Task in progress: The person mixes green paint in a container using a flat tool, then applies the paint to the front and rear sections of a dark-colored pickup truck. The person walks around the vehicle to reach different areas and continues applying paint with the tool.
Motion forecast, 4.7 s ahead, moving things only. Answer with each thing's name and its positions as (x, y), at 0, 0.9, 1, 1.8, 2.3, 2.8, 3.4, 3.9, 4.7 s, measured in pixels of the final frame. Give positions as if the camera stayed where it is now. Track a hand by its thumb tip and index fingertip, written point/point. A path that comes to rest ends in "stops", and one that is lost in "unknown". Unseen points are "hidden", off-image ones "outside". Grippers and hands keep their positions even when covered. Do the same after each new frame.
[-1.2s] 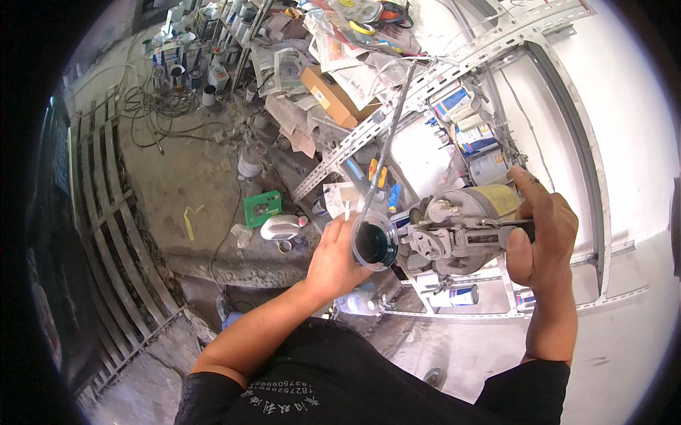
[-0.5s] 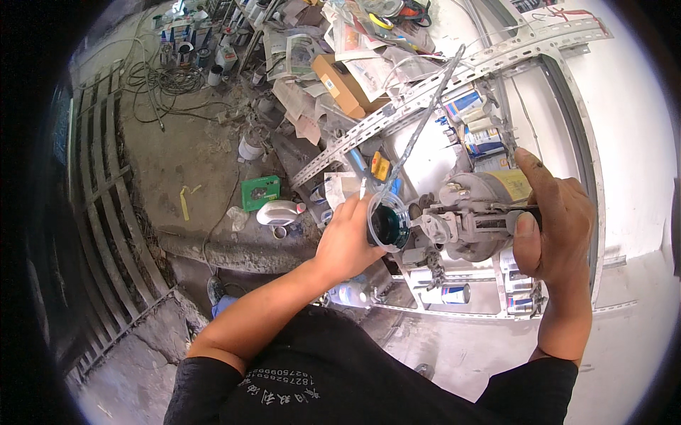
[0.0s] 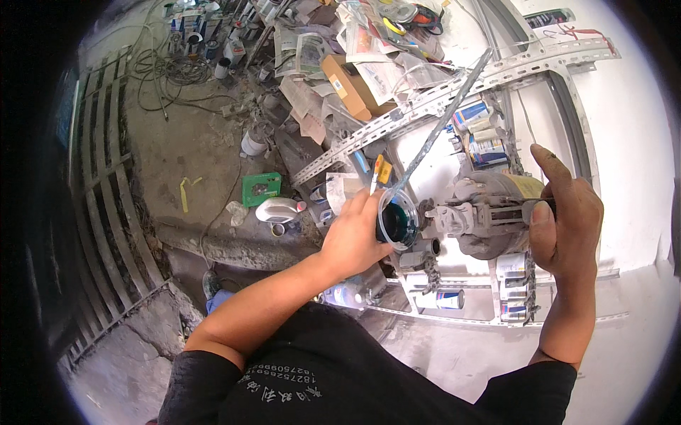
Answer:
clear plastic cup of dark green paint: (397, 220) (395, 220) (395, 219) (396, 216) (396, 216) (394, 218) (392, 222) (395, 226) (402, 240)
long flat gray mixing stick: (447, 119) (445, 111) (443, 110) (440, 109) (443, 107) (436, 109) (423, 117) (419, 130) (411, 145)
yellow paint can with pouring lid: (490, 214) (490, 214) (492, 211) (486, 209) (488, 208) (490, 208) (496, 215) (499, 223) (502, 246)
left hand: (392, 242)/(380, 190) (390, 242)/(378, 189) (388, 243)/(377, 189) (390, 238)/(378, 185) (392, 239)/(378, 183) (388, 244)/(377, 187) (388, 244)/(383, 193) (393, 247)/(388, 203) (397, 261)/(400, 218)
right hand: (537, 202)/(536, 147) (558, 178)/(547, 143) (560, 176)/(549, 145) (551, 186)/(547, 145) (547, 193)/(541, 152) (547, 194)/(542, 157) (555, 199)/(547, 174) (553, 217)/(541, 196) (548, 244)/(531, 228)

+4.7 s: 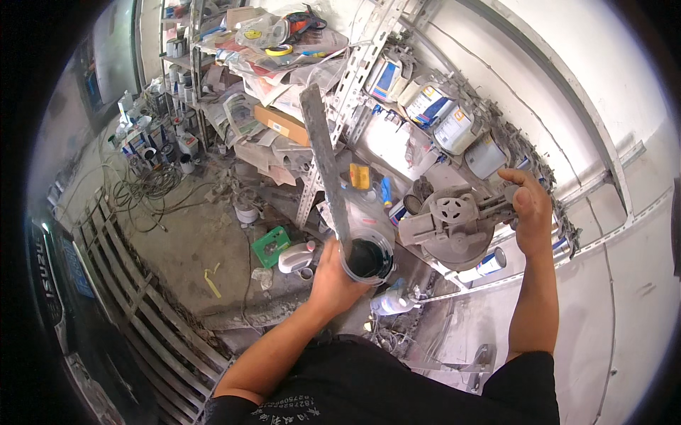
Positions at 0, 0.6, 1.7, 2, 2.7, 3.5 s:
clear plastic cup of dark green paint: (367, 258) (377, 261) (332, 260) (327, 263) (316, 264) (313, 256)
long flat gray mixing stick: (326, 165) (336, 167) (264, 194) (252, 201) (238, 211) (265, 220)
yellow paint can with pouring lid: (455, 226) (466, 234) (523, 221) (527, 191) (524, 183) (524, 183)
white and blue paint can with pouring lid: hidden hidden hidden hidden (537, 206) (538, 246)
left hand: (373, 280)/(354, 239) (383, 279)/(370, 239) (349, 276)/(333, 240) (341, 280)/(330, 241) (326, 277)/(316, 241) (329, 272)/(305, 242)
right hand: (520, 191)/(502, 173) (528, 200)/(504, 198) (561, 238)/(548, 235) (541, 201)/(548, 209) (524, 226)/(543, 235) (552, 267)/(561, 265)

